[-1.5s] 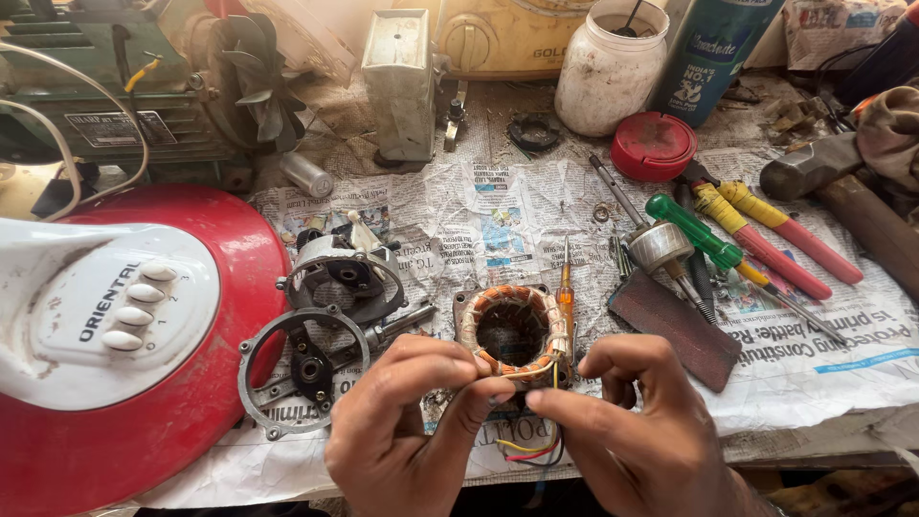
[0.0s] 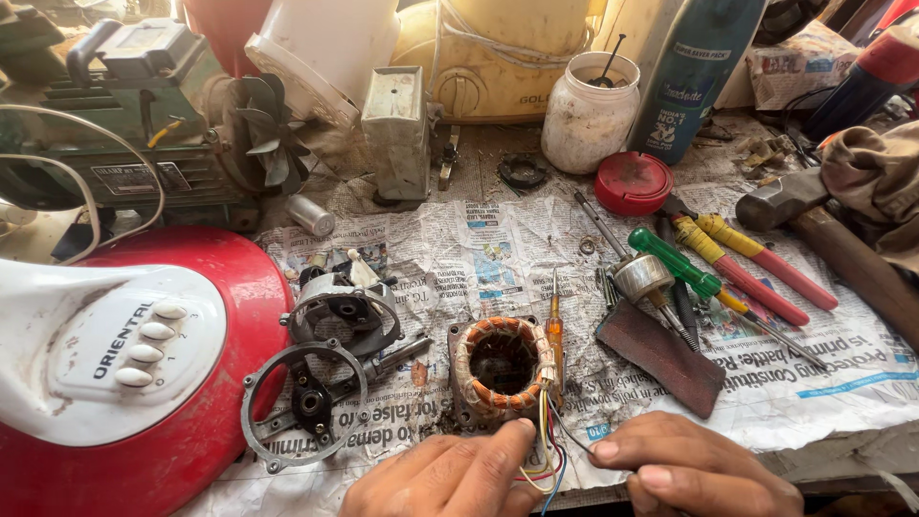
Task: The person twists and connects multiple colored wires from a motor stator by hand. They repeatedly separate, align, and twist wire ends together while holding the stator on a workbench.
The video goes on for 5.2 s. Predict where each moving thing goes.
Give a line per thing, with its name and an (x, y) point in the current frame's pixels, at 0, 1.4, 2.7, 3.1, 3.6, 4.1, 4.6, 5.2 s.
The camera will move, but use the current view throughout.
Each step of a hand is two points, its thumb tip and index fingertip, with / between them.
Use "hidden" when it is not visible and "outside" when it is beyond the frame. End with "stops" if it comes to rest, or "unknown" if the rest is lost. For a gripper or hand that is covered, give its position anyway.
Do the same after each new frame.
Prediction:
bunch of colored stator wires: (550, 442) (549, 456) (560, 430) (574, 415) (571, 421) (561, 419) (551, 426) (545, 427)
left hand: (524, 469)/(516, 424) (484, 482)/(498, 431) (549, 464)/(533, 445) (559, 512)/(545, 445) (548, 471)/(529, 455) (538, 442)/(513, 423) (509, 423)/(486, 413) (501, 416)/(476, 413)
right hand: (636, 484)/(665, 454) (623, 398)/(602, 375) (569, 433)/(561, 411) (615, 400)/(627, 383) (613, 417)/(641, 397) (592, 436)/(626, 431) (568, 453)/(594, 448) (541, 469)/(569, 438)

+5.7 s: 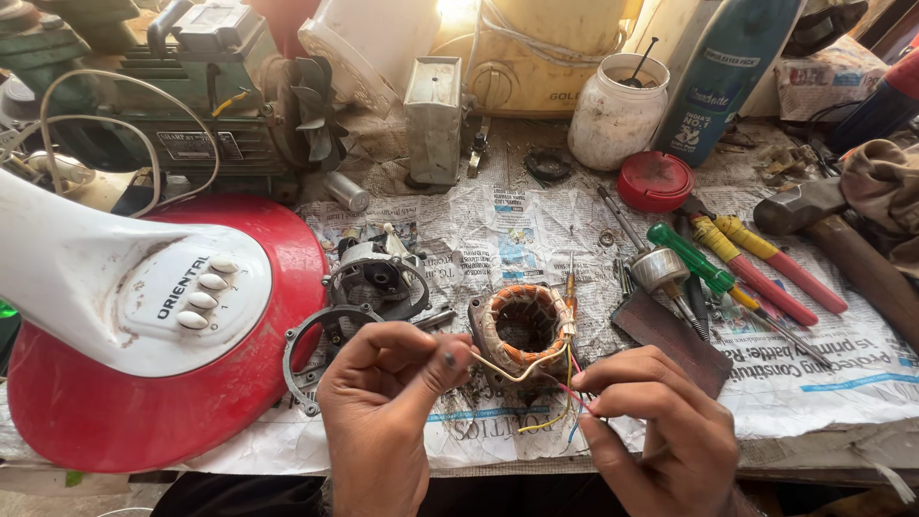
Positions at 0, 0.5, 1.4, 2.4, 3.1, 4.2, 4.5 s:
left hand: (452, 350)/(435, 342) (441, 349)/(419, 332) (542, 411)/(527, 405) (539, 412)/(522, 402) (504, 398)/(484, 387) (457, 372)/(440, 340) (499, 469)/(501, 422)
right hand: (585, 414)/(602, 405) (587, 413)/(606, 402) (574, 423)/(596, 403) (574, 422)/(595, 394) (591, 408)/(600, 387) (587, 400)/(588, 372) (613, 391)/(610, 378)

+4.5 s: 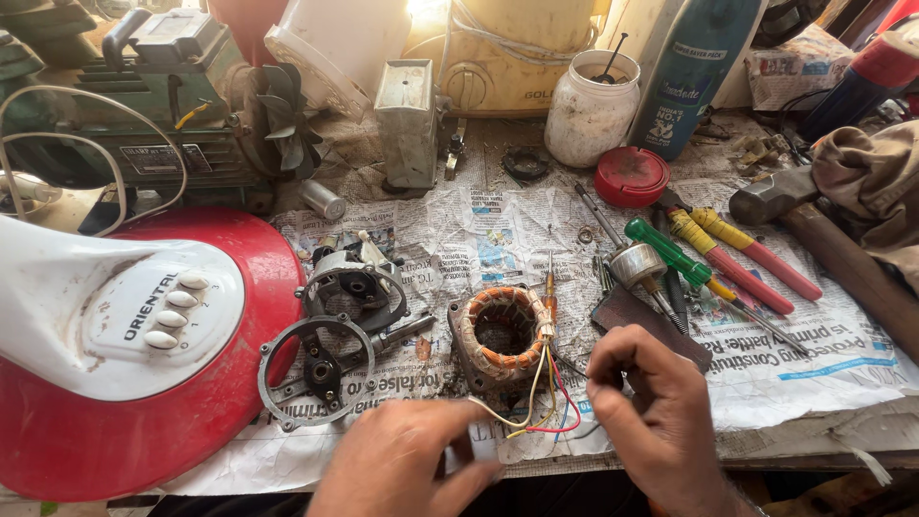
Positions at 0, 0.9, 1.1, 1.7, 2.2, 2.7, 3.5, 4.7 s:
left hand: (489, 472)/(490, 424) (539, 496)/(507, 416) (539, 436)/(522, 417) (532, 442)/(514, 427) (513, 454)/(465, 408) (487, 440)/(484, 424) (524, 405)/(506, 405) (514, 425)/(491, 353)
right hand: (600, 387)/(596, 375) (579, 429)/(580, 401) (571, 430)/(570, 398) (572, 422)/(572, 389) (587, 397)/(591, 374) (579, 423)/(600, 404) (549, 438)/(563, 409) (557, 419)/(568, 395)

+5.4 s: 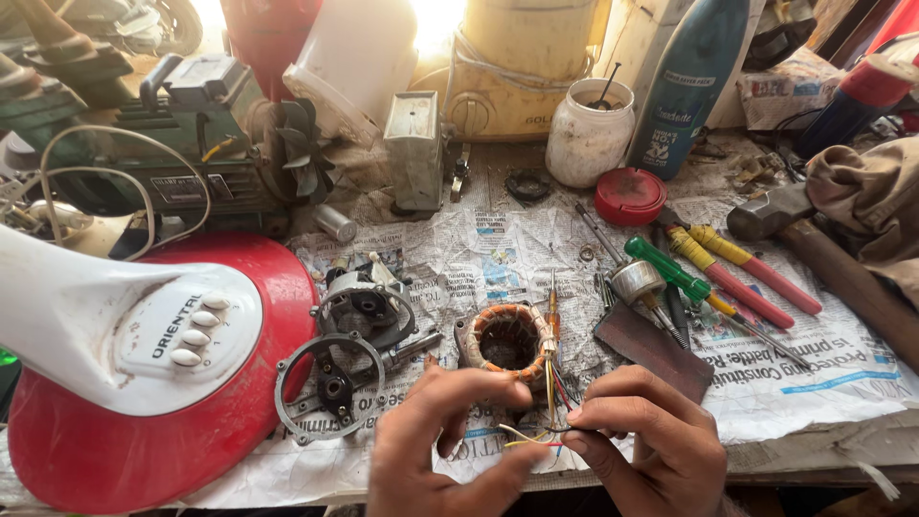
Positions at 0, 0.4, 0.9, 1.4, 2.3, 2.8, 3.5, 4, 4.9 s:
left hand: (540, 454)/(504, 386) (535, 436)/(521, 415) (582, 501)/(574, 490) (534, 438)/(519, 383) (569, 470)/(575, 453) (526, 432)/(530, 420) (520, 405)/(518, 364) (482, 394)/(511, 356) (547, 447)/(545, 424)
right hand: (566, 436)/(582, 411) (562, 436)/(553, 409) (566, 434)/(560, 422) (579, 415)/(572, 401) (569, 424)/(563, 414) (596, 390)/(591, 390) (593, 415)/(563, 402) (587, 446)/(569, 434) (572, 449)/(580, 446)

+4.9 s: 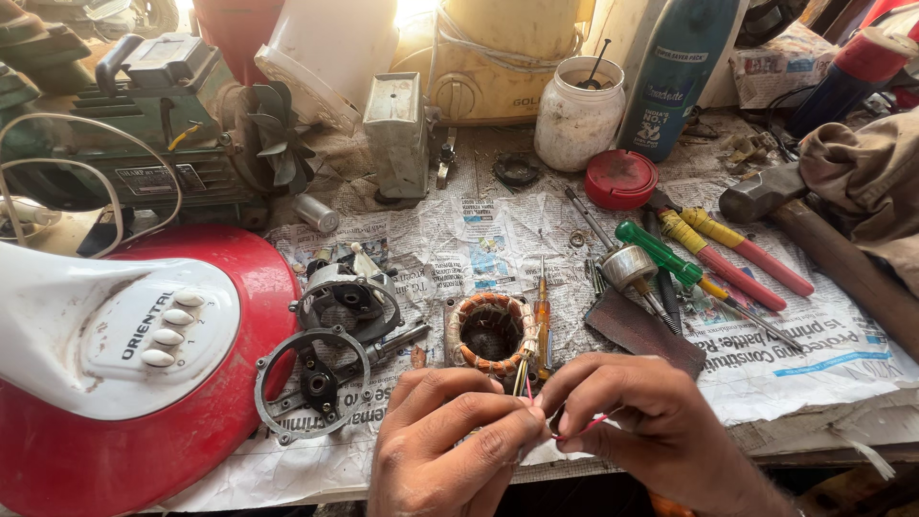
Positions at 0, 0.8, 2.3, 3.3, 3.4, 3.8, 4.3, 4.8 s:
bunch of colored stator wires: (534, 401) (547, 398) (552, 393) (546, 400) (545, 399) (524, 408) (522, 402) (529, 410)
left hand: (538, 438)/(536, 414) (546, 430)/(544, 399) (552, 419)/(555, 387) (535, 404)/(539, 380) (539, 412)/(544, 388) (503, 423)/(518, 391) (508, 412)/(502, 377) (503, 434)/(498, 409)
right hand: (565, 437)/(573, 434) (572, 422)/(577, 406) (570, 420)/(583, 401) (571, 415)/(578, 380) (555, 395)/(563, 354) (540, 414)/(535, 386) (552, 386)/(554, 355) (568, 369)/(570, 366)

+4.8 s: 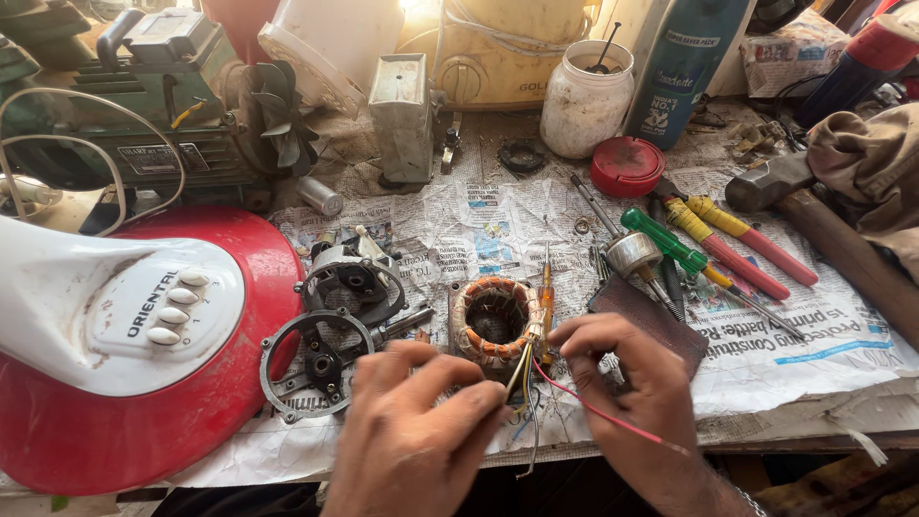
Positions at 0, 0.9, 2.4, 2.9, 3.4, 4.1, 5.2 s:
bunch of colored stator wires: (530, 395) (523, 389) (523, 395) (523, 394) (511, 393) (516, 395) (510, 391)
left hand: (504, 417)/(500, 393) (511, 377)/(496, 323) (507, 377)/(508, 353) (509, 385)/(509, 356) (489, 387)/(488, 353) (511, 387)/(514, 358) (492, 362)/(485, 350)
right hand: (569, 356)/(572, 352) (520, 367)/(518, 348) (515, 368)/(510, 351) (521, 376)/(514, 355) (514, 387)/(508, 364) (515, 380)/(510, 354) (499, 383)/(514, 369)

